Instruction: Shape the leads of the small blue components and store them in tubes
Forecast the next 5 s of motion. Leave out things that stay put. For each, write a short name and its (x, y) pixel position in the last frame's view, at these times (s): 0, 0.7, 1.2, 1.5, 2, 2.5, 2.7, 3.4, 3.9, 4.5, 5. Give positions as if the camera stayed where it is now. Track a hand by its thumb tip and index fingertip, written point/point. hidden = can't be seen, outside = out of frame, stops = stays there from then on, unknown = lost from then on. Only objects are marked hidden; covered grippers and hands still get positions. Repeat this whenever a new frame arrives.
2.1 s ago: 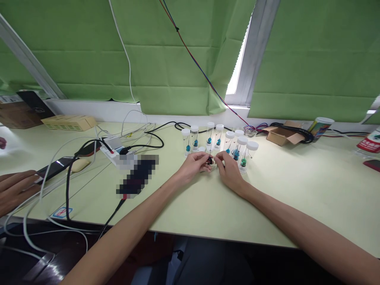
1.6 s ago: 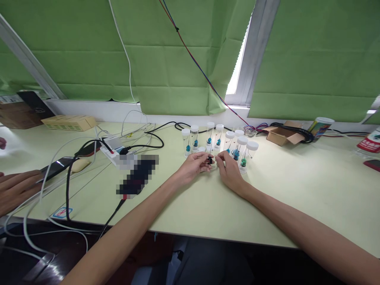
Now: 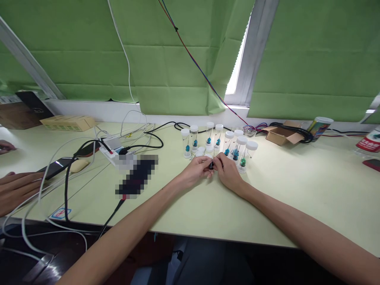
small dark component with thin wire leads: (211, 165) (212, 167) (212, 166) (212, 166) (212, 166) (210, 163) (209, 162) (204, 157) stops
left hand: (216, 159)/(215, 165) (217, 159)/(214, 166) (217, 159)/(215, 166) (215, 160)/(215, 165) (213, 161)/(215, 165) (212, 158)/(213, 162) (211, 157)/(212, 161) (206, 153)/(205, 157) stops
right hand: (215, 158)/(217, 165) (214, 160)/(217, 166) (214, 159)/(217, 166) (214, 159)/(216, 166) (215, 159)/(217, 166) (216, 158)/(215, 163) (216, 158)/(214, 160) (213, 166)/(208, 161) (213, 165)/(208, 165) (210, 163)/(210, 165) (210, 163)/(210, 165)

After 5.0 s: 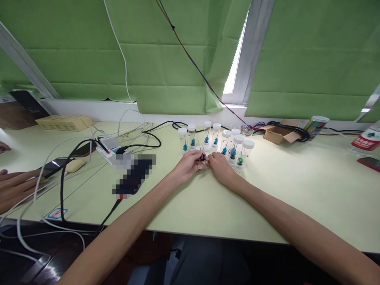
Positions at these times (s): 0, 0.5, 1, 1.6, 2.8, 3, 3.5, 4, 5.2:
right hand: (208, 162)/(208, 164) (214, 163)/(209, 164) (218, 162)/(210, 163) (214, 156)/(207, 146) (214, 157)/(210, 159) (214, 157)/(209, 159) (214, 156)/(209, 159) (214, 156)/(210, 159) (215, 155)/(212, 156)

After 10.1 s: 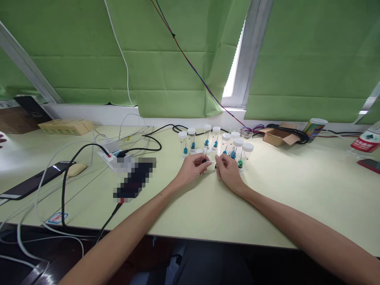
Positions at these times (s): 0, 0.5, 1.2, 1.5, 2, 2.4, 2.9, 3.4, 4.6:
left hand: (212, 162)/(210, 165) (212, 161)/(209, 165) (211, 159)/(208, 163) (211, 159)/(208, 162) (209, 159)/(208, 162) (210, 159)/(208, 163) (209, 157)/(207, 161) (207, 155)/(205, 159) (211, 160)/(209, 163)
right hand: (215, 156)/(220, 166) (215, 156)/(220, 167) (216, 156)/(217, 156) (216, 156)/(216, 159) (215, 156)/(217, 164) (215, 157)/(217, 166) (216, 157)/(215, 156) (215, 159)/(212, 155) (217, 156)/(217, 162)

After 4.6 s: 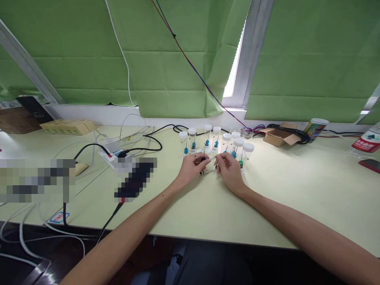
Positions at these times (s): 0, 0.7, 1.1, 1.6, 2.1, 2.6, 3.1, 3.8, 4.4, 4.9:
right hand: (218, 156)/(217, 162) (218, 155)/(219, 163) (218, 156)/(218, 161) (216, 158)/(215, 155) (216, 158)/(215, 155) (216, 158)/(215, 159) (216, 157)/(216, 164) (216, 157)/(214, 158) (214, 160)/(212, 155) (215, 159)/(212, 156)

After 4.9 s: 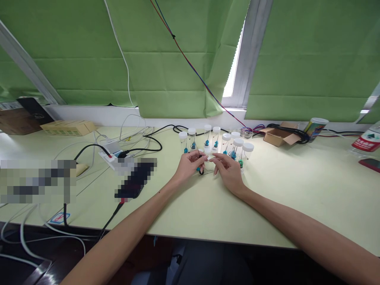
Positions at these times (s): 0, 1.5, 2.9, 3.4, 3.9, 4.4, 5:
right hand: (215, 159)/(212, 156) (218, 156)/(217, 164) (216, 159)/(215, 157) (215, 158)/(216, 160) (215, 157)/(217, 165) (215, 158)/(217, 169) (214, 160)/(212, 158)

